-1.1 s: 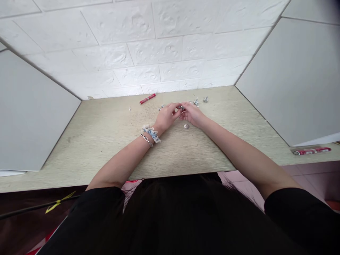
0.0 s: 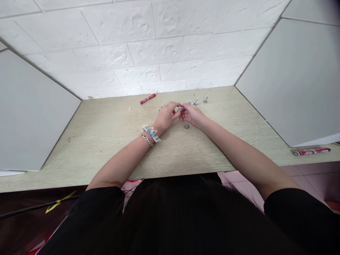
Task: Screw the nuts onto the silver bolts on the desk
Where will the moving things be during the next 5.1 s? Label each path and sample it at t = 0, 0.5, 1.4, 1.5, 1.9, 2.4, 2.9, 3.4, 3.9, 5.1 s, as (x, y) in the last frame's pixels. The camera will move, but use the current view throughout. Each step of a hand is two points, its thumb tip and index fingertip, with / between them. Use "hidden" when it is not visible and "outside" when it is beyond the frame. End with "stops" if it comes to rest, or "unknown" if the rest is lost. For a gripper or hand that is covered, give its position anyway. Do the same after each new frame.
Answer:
left hand: (179, 110)/(181, 107) (180, 111)/(181, 108) (180, 111)/(181, 107) (180, 111)/(181, 107) (181, 111)/(180, 109) (180, 110)/(180, 110) (181, 110)/(176, 117) stops
right hand: (182, 103)/(179, 109) (182, 109)/(182, 108) (182, 104)/(180, 109) (182, 105)/(180, 109) (183, 111)/(183, 108) (183, 110)/(183, 107) (183, 111)/(183, 108) (182, 111)/(182, 109) (182, 108)/(182, 108) (180, 105)/(181, 110)

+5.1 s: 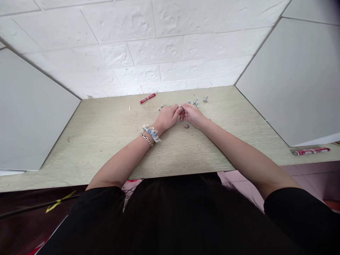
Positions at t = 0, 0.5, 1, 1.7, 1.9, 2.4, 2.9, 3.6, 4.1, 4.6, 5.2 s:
right hand: (180, 105)/(181, 110) (189, 105)/(188, 104) (182, 101)/(183, 110) (183, 107)/(184, 104) (184, 101)/(183, 106) (180, 101)/(182, 109) (182, 102)/(181, 110) (183, 105)/(182, 108) (181, 100)/(184, 113) (183, 110)/(182, 107) (183, 103)/(180, 112)

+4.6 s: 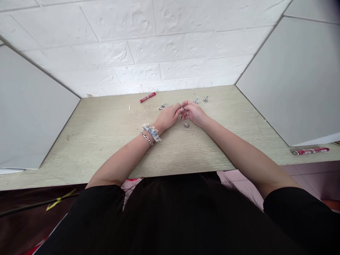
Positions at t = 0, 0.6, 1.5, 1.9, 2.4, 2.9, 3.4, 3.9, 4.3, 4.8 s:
right hand: (183, 109)/(182, 106) (183, 102)/(181, 111) (184, 108)/(183, 104) (183, 101)/(181, 109) (182, 101)/(182, 110) (184, 104)/(183, 107) (182, 106)/(183, 108) (184, 101)/(182, 107) stops

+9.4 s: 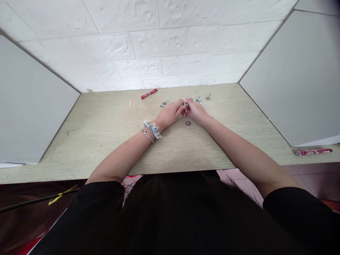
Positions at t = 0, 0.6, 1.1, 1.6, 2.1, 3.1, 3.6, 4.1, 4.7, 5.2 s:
left hand: (184, 106)/(184, 109) (183, 104)/(182, 107) (183, 104)/(182, 108) (183, 104)/(184, 107) (183, 103)/(181, 107) (181, 105)/(178, 112) (180, 105)/(178, 113) (180, 105)/(178, 113) (183, 103)/(185, 104) (183, 103)/(185, 103)
right hand: (185, 95)/(184, 109) (184, 102)/(183, 106) (184, 108)/(184, 106) (184, 101)/(182, 108) (185, 100)/(182, 107) (182, 105)/(182, 107) (181, 107)/(181, 108) (181, 109)/(182, 108) (184, 95)/(181, 108) (183, 94)/(181, 110)

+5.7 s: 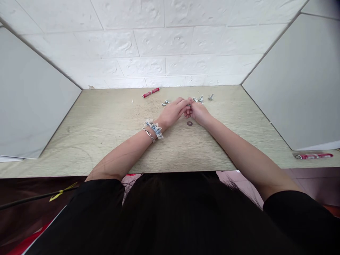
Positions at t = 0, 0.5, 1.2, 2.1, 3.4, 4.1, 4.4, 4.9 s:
left hand: (188, 106)/(192, 105) (186, 106)/(188, 103) (187, 107)/(191, 104) (184, 104)/(184, 103) (182, 103)/(183, 103) (179, 105)/(183, 107) (181, 103)/(184, 105) (187, 107)/(186, 105)
right hand: (187, 93)/(187, 109) (186, 99)/(187, 106) (186, 95)/(188, 107) (186, 101)/(185, 106) (183, 102)/(184, 108) (182, 104)/(184, 108) (181, 101)/(184, 109) (184, 102)/(184, 107)

